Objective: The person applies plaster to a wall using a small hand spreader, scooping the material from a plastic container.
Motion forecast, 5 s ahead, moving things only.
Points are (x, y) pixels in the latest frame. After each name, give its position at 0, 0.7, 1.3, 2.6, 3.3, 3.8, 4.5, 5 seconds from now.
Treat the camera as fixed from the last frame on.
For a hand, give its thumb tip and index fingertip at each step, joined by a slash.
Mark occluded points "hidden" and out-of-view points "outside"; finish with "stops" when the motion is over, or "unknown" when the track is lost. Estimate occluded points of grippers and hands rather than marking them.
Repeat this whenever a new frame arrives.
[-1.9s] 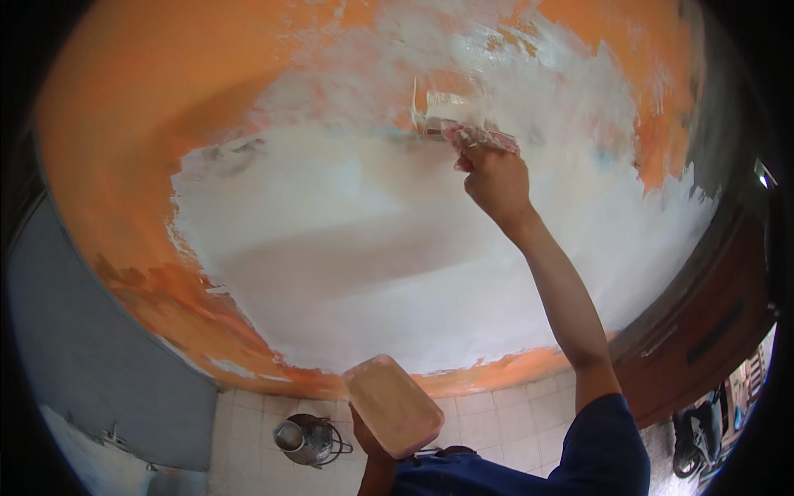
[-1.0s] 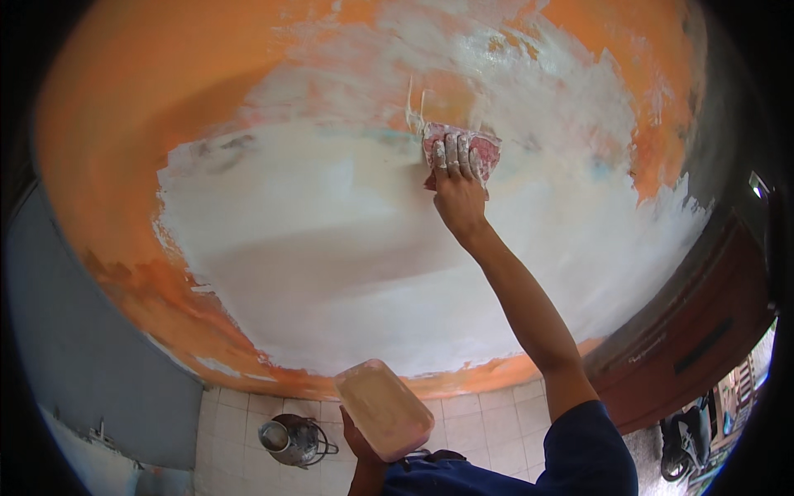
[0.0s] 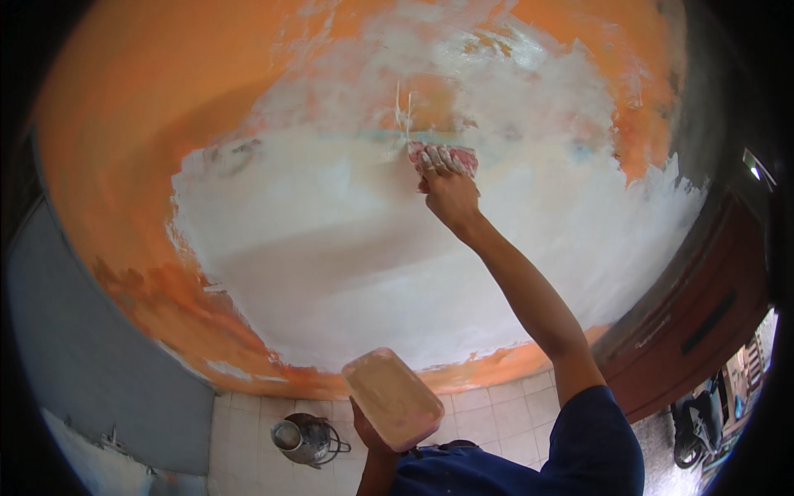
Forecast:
red plaster spreader: (443, 160) (432, 156) (458, 116) (438, 217) (405, 220) (451, 97) (444, 105) (403, 238)
right hand: (429, 179)/(422, 154) (414, 186)/(411, 156) (441, 143)/(443, 106) (426, 248)/(424, 216) (396, 245)/(386, 220) (444, 129)/(434, 84) (435, 139)/(427, 94) (389, 269)/(387, 239)

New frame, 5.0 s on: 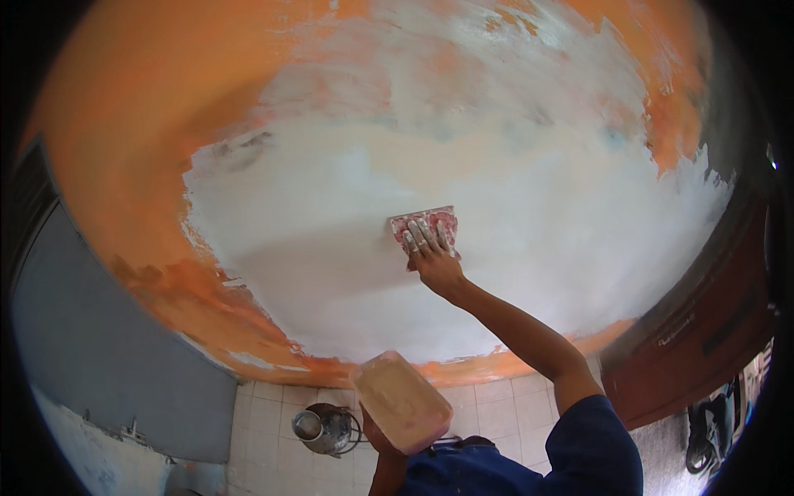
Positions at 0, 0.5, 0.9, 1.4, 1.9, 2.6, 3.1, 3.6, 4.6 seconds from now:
red plaster spreader: (424, 232) (403, 96) (413, 235) (447, 165) (461, 111) (405, 212) (372, 147) (436, 107) (536, 92)
rectangular plastic plaster container: (402, 402) (397, 404) (392, 408) (404, 401) (401, 400) (395, 404) (387, 402) (375, 410) (411, 402)
left hand: (365, 401)/(393, 381) (358, 405)/(386, 382) (359, 408)/(378, 382) (368, 401)/(396, 381) (366, 399)/(395, 380) (362, 406)/(384, 381) (357, 406)/(378, 381) (346, 417)/(364, 390) (380, 404)/(400, 384)
right hand: (410, 264)/(407, 234) (374, 129)/(376, 96) (400, 261)/(394, 230) (437, 196)/(425, 169) (437, 142)/(435, 100) (386, 247)/(388, 212) (349, 175)/(349, 147) (420, 143)/(410, 101) (521, 119)/(519, 81)

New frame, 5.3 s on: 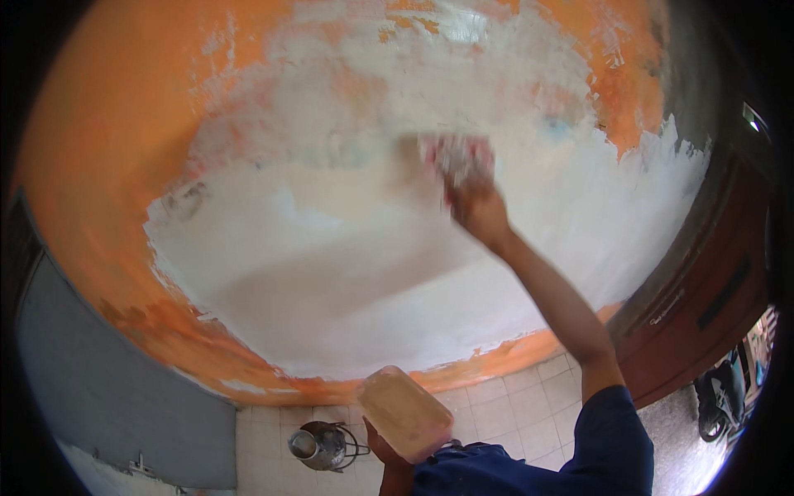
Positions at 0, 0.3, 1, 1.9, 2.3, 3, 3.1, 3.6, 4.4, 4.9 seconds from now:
red plaster spreader: (458, 161) (441, 139) (431, 100) (475, 125) (469, 231) (455, 254) (456, 266) (467, 165) (398, 145) (425, 192)
right hand: (449, 194)/(435, 155) (423, 173)/(416, 139) (418, 143)/(404, 102) (457, 154)/(449, 123) (462, 261)/(453, 229) (451, 281)/(437, 257) (457, 291)/(438, 266) (452, 195)/(443, 164) (372, 181)/(371, 145) (413, 223)/(404, 185)

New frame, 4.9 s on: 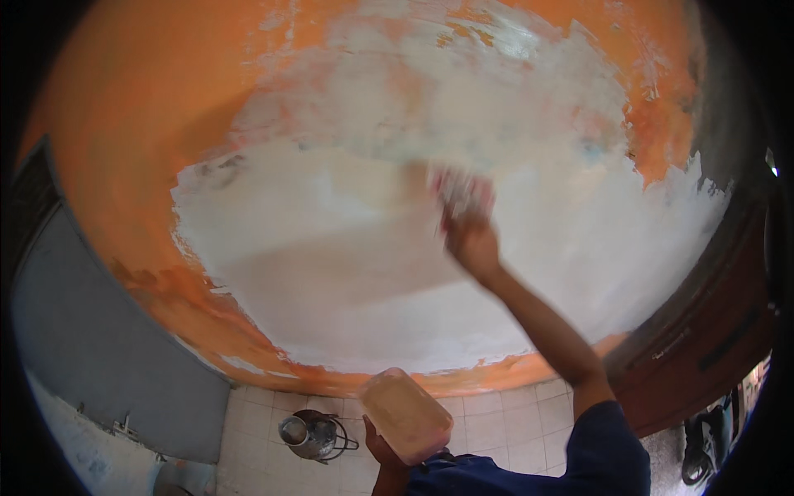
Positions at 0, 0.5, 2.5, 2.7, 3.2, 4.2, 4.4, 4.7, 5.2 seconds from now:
red plaster spreader: (462, 195) (462, 62) (529, 9) (492, 67) (452, 236) (443, 183) (449, 58) (442, 168) (444, 73)
rectangular plastic plaster container: (406, 415) (408, 408) (415, 403) (414, 401) (419, 408) (394, 413) (402, 408) (409, 407) (403, 403)
left hand: (364, 417)/(389, 398) (376, 405)/(404, 387) (377, 398)/(409, 376) (376, 397)/(407, 375) (378, 403)/(410, 382) (352, 410)/(384, 383) (361, 409)/(392, 386) (375, 403)/(405, 385) (365, 400)/(396, 378)
right hand: (446, 223)/(443, 185) (442, 95)/(432, 59) (516, 53)/(498, 29) (481, 107)/(465, 86) (446, 266)/(434, 235) (430, 221)/(421, 184) (444, 99)/(424, 51) (440, 199)/(420, 167) (436, 106)/(421, 67)

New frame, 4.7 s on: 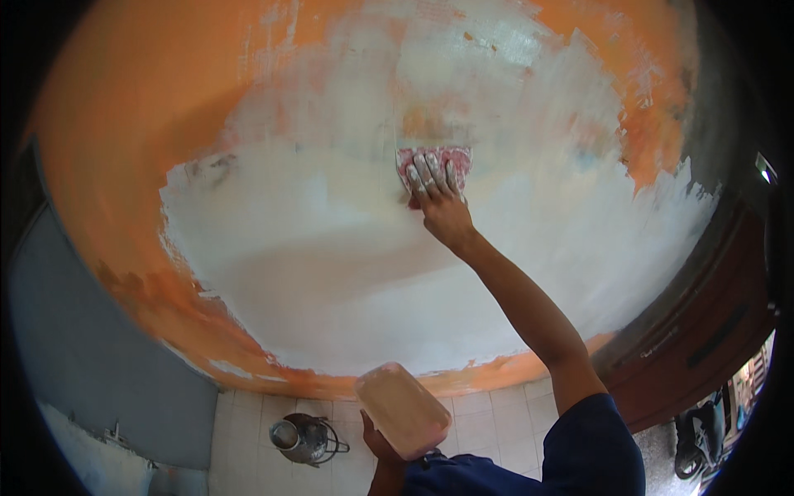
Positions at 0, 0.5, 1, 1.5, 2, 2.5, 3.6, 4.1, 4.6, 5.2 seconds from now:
red plaster spreader: (433, 171) (442, 76) (433, 241) (461, 17) (432, 232) (440, 125) (448, 281) (466, 343) (460, 396) (469, 394)
rectangular plastic plaster container: (403, 410) (398, 406) (401, 405) (406, 402) (407, 402) (403, 409) (398, 409) (412, 408) (425, 415) (436, 418)
left hand: (369, 408)/(398, 389) (359, 406)/(389, 382) (363, 405)/(392, 383) (370, 401)/(395, 383) (370, 400)/(398, 380) (367, 407)/(394, 387) (362, 407)/(385, 383) (372, 405)/(394, 386) (382, 406)/(408, 389) (390, 406)/(419, 390)
right hand: (430, 202)/(411, 170) (432, 109)/(419, 69) (429, 267)/(417, 238) (445, 51)/(428, 14) (419, 262)/(415, 228) (408, 156)/(413, 119) (441, 299)/(435, 272) (495, 342)/(473, 320) (476, 401)/(467, 382) (485, 391)/(481, 369)

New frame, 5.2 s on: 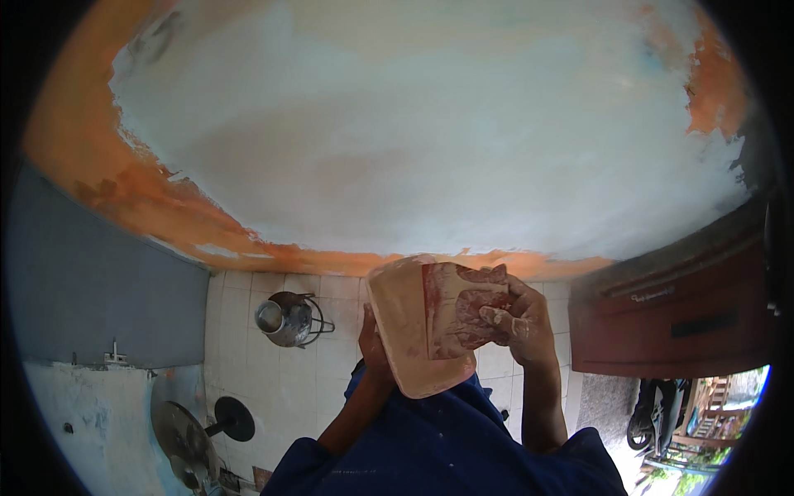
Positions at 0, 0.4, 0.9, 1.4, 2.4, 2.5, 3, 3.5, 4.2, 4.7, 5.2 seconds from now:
red plaster spreader: (463, 310) (458, 327) (433, 343) (429, 345) (436, 344) (437, 345) (441, 341) (428, 328) (437, 336) (457, 334) (440, 331)
rectangular plastic plaster container: (419, 326) (423, 333) (423, 342) (430, 352) (437, 355) (438, 352) (434, 348) (426, 347) stops
left hand: (366, 305)/(404, 288) (363, 313)/(403, 291) (363, 322)/(393, 294) (374, 325)/(400, 299) (383, 331)/(408, 305) (381, 325)/(409, 298) (378, 321)/(406, 296) (368, 324)/(405, 302) (357, 319)/(396, 295) (375, 315)/(413, 296) (368, 319)/(409, 300)
right hand: (484, 311)/(483, 279) (480, 325)/(484, 298) (459, 351)/(461, 316) (432, 377)/(451, 317) (432, 380)/(449, 322) (442, 379)/(457, 322) (446, 375)/(466, 314) (429, 354)/(446, 296) (450, 334)/(444, 299) (466, 331)/(465, 290) (461, 368)/(451, 306)

